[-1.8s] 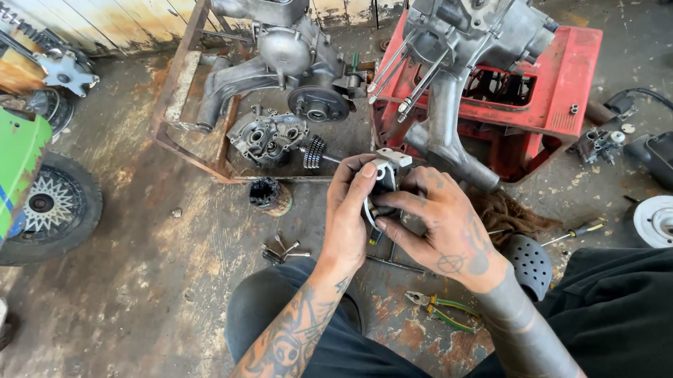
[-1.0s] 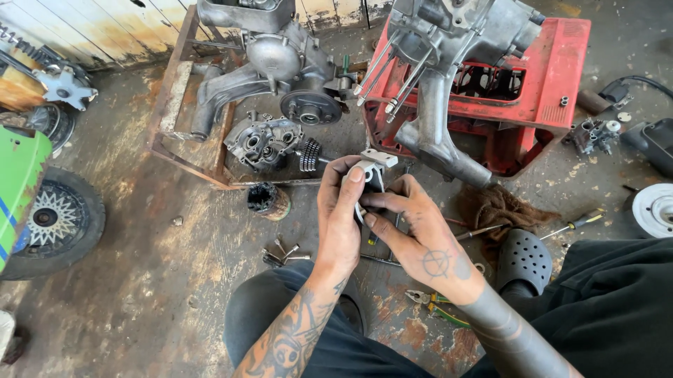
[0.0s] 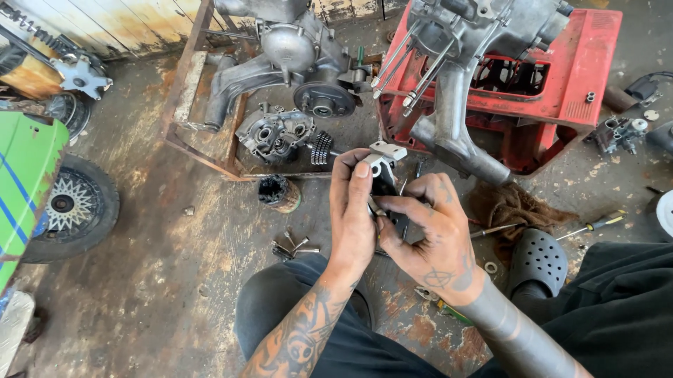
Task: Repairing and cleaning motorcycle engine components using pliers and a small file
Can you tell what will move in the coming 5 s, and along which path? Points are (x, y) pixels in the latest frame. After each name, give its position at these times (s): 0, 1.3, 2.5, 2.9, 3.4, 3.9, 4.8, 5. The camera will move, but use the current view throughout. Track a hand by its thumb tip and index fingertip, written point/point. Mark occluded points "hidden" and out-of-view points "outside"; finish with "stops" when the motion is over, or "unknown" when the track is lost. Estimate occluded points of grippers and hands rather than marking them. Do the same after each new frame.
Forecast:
small aluminium selector housing: (383, 178) (227, 177) (189, 188) (193, 188) (201, 182) (285, 176) (323, 186) (337, 184)
small metal lever with ring end: hidden (430, 262) (442, 303) (444, 304) (638, 137) (461, 170) hidden hidden
left hand: (360, 167)/(368, 156) (178, 170)/(204, 146) (146, 194)/(175, 171) (148, 191)/(176, 172) (168, 174)/(179, 162) (266, 158)/(280, 147) (316, 169)/(321, 155) (334, 169)/(336, 154)
right hand: (377, 216)/(379, 203) (450, 273)/(444, 245) (466, 303)/(458, 283) (469, 301)/(462, 281) (660, 157)/(635, 132) (473, 194)/(459, 179) (405, 230)/(409, 231) (417, 254)/(426, 252)

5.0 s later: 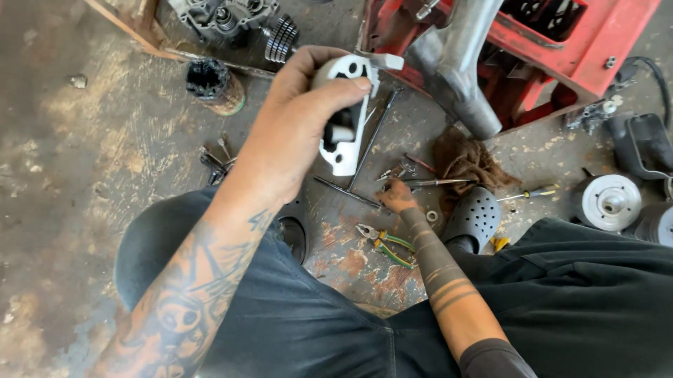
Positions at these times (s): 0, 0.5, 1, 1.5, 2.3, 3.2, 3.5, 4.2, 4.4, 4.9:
small aluminium selector housing: (347, 111) (377, 113) (388, 101) (385, 150) (400, 141) stops
left hand: (356, 88)/(356, 63) (383, 90)/(387, 68) (392, 105)/(392, 65) (371, 109)/(359, 65) (295, 118)/(283, 88) (439, 228)/(476, 153) (412, 162)/(421, 88) (365, 139)/(425, 122) (437, 160)/(448, 104) (413, 112)/(410, 85)
right hand: (377, 195)/(386, 193) (377, 141)/(377, 129) (374, 152)/(371, 105) (388, 155)/(385, 165) (403, 144)/(395, 143) (475, 123)/(409, 104) (654, 173)/(540, 88) (399, 169)/(393, 116) (437, 135)/(387, 118) (606, 153)/(486, 89)

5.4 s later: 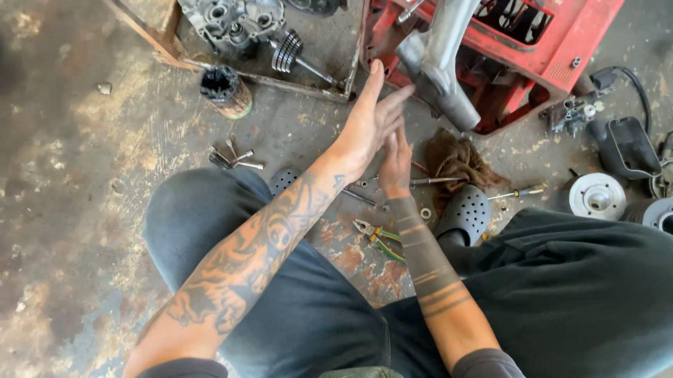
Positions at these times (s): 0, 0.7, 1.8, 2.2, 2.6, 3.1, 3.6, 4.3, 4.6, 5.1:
small metal lever with ring end: (359, 183) (359, 183) (359, 178) (359, 176) (365, 142) (338, 144) (343, 128) (406, 71) (399, 87) (398, 98)
small red-handled file: (421, 168) (421, 168) (421, 168) (421, 168) (421, 168) hidden hidden (403, 148) (535, 93) (525, 113)
left hand: (374, 69)/(402, 76) (397, 79)/(379, 56) (325, 74)/(367, 96) (366, 102)/(367, 104) (352, 148)/(361, 137) (330, 148)/(334, 140) (340, 134)/(342, 127) (403, 96)/(412, 79) (409, 101)/(422, 70) (414, 125)/(436, 92)
right hand: (387, 137)/(390, 112) (471, 105)/(459, 44) (364, 191)/(363, 178) (351, 179)/(355, 174) (369, 144)/(360, 142) (414, 160)/(410, 156) (413, 170)/(420, 163) (420, 132)/(423, 125) (544, 84)/(552, 69) (487, 103)/(486, 66)

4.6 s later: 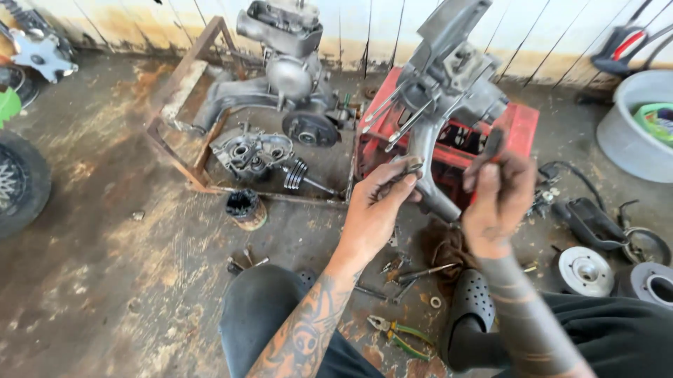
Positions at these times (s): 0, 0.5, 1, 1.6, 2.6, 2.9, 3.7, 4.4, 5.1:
small metal lever with ring end: (405, 172) (406, 177) (420, 123) (433, 137) (429, 138) (431, 131) (438, 144) (444, 145) (437, 146)
small red-handled file: (484, 168) (475, 175) (522, 102) (497, 118) (514, 118) (509, 128) (540, 120) (517, 145) (527, 132)
left hand: (413, 178)/(417, 162) (419, 189)/(428, 171) (423, 141)/(429, 134) (445, 139)/(443, 134) (442, 147)/(437, 137) (439, 146)/(428, 137) (435, 152)/(440, 132) (436, 156)/(441, 138) (434, 152)/(436, 137)
right hand: (489, 164)/(491, 156) (458, 174)/(451, 154) (487, 108)/(485, 101) (480, 119)/(479, 109) (484, 120)/(479, 114) (482, 133)/(479, 127) (506, 133)/(507, 115) (491, 154)/(489, 137) (499, 139)/(498, 125)

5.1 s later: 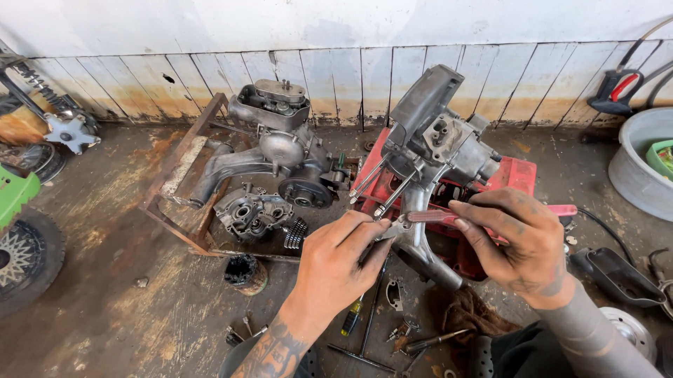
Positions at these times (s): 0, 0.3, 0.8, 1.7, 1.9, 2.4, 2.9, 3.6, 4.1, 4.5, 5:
small red-handled file: (489, 213) (481, 220) (488, 215) (478, 230) (491, 215) (493, 216) (489, 220) (482, 229) (489, 219) (481, 229) (481, 232)
right hand: (460, 220)/(456, 207) (453, 229)/(448, 216) (460, 226)/(454, 211) (451, 237)/(446, 222) (459, 228)/(455, 214) (456, 230)/(454, 217) (455, 231)/(451, 219) (453, 234)/(448, 220) (457, 230)/(452, 214) (452, 237)/(444, 222) (453, 235)/(448, 220)

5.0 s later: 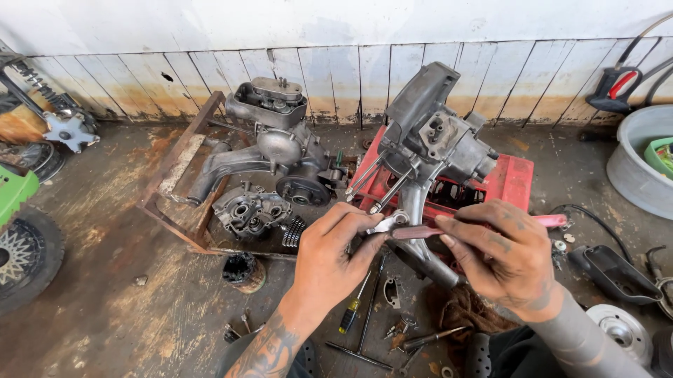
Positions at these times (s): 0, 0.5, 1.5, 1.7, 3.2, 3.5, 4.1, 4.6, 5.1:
small metal lever with ring end: (388, 223) (390, 227) (393, 224) (396, 221) (393, 217) (399, 210) (394, 212) (396, 216) (398, 235)
small red-handled file: (478, 227) (482, 223) (480, 216) (484, 211) (482, 207) (473, 214) (479, 214) (482, 211) (466, 217)
left hand: (385, 234)/(378, 222) (390, 242)/(383, 227) (397, 241)/(391, 238) (396, 237)/(394, 232) (397, 237)/(388, 235) (394, 233)/(399, 235) (386, 230)/(397, 234) (386, 228)/(405, 234) (392, 236)/(417, 231)
right hand: (450, 230)/(445, 216) (457, 226)/(451, 209) (447, 221)/(444, 206) (449, 217)/(446, 205) (444, 213)/(442, 202) (441, 218)/(438, 207) (447, 218)/(445, 206) (448, 218)/(446, 206) (442, 228)/(436, 213)

